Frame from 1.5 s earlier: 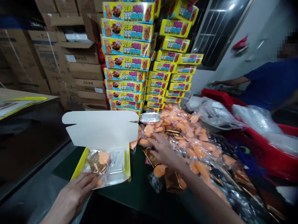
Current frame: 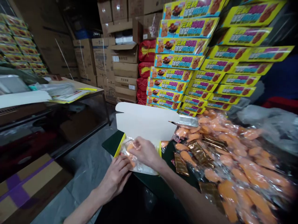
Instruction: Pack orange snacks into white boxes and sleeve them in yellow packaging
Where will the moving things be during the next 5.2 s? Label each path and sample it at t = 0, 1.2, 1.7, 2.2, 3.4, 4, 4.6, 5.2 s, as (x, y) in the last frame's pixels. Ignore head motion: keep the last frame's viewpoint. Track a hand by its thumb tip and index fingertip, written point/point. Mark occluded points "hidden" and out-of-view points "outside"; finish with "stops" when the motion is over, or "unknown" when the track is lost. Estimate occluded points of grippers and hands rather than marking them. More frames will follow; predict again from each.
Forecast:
yellow printed snack box with white interior: (140, 152) (137, 149) (138, 153) (139, 158) (133, 144) (133, 144) (135, 144) (135, 145)
left hand: (129, 173)/(134, 167) (113, 135)/(109, 127) (119, 138)/(120, 132) (117, 169)/(121, 146) (119, 132)/(118, 135) (107, 125)/(109, 128) (110, 127)/(113, 128) (113, 131)/(112, 134)
right hand: (132, 149)/(135, 147) (163, 130)/(165, 125) (160, 143)/(158, 138) unknown

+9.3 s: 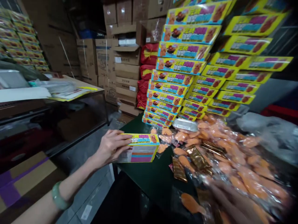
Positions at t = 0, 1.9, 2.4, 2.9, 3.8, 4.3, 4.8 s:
yellow printed snack box with white interior: (137, 148) hidden outside (287, 48) stops
empty foil tray: (185, 125) (185, 125) (185, 125) (185, 125) (185, 125) (185, 125) (180, 137)
pile of wrapped orange snacks and gold packets: (221, 159) (221, 159) (221, 159) (221, 159) (223, 155) (223, 159) (237, 154)

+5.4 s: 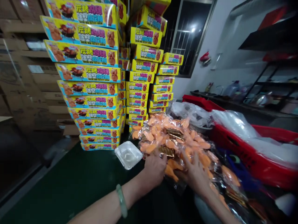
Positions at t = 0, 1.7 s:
empty foil tray: (129, 155) (178, 112)
pile of wrapped orange snacks and gold packets: (176, 143) (166, 158)
left hand: (165, 171)/(166, 158) (176, 117)/(179, 108)
right hand: (180, 168)/(182, 151) (142, 181)/(146, 168)

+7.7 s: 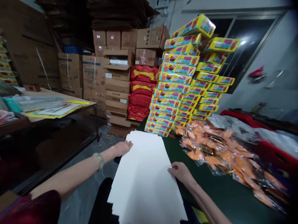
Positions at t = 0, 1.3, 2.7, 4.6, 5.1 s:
stack of flat white box blanks: (145, 180) (147, 179) (149, 153) stops
left hand: (127, 147)/(132, 146) (126, 150)/(132, 147) (134, 153)/(130, 149) (143, 151)/(138, 144) (150, 171)/(142, 157)
right hand: (170, 168)/(172, 171) (165, 160)/(167, 161) (167, 159)/(162, 159) (152, 174)/(154, 161) (155, 171)/(155, 160)

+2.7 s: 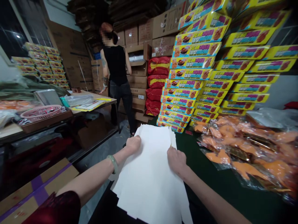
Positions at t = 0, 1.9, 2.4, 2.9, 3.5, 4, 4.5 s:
white box blank with yellow printed flaps: (154, 169) (153, 166) (154, 165) (155, 156) (160, 154) (161, 152) (156, 154)
left hand: (141, 143)/(138, 140) (149, 142)/(145, 135) (153, 161)/(148, 148) (143, 128)/(145, 125) (144, 131)/(148, 130) (149, 126)/(151, 130) (148, 125)/(147, 123)
right hand: (174, 154)/(169, 153) (156, 165)/(161, 154) (158, 162)/(162, 153) (171, 133)/(170, 132) (172, 133)/(171, 132) (175, 132)/(176, 136) (169, 130)/(172, 131)

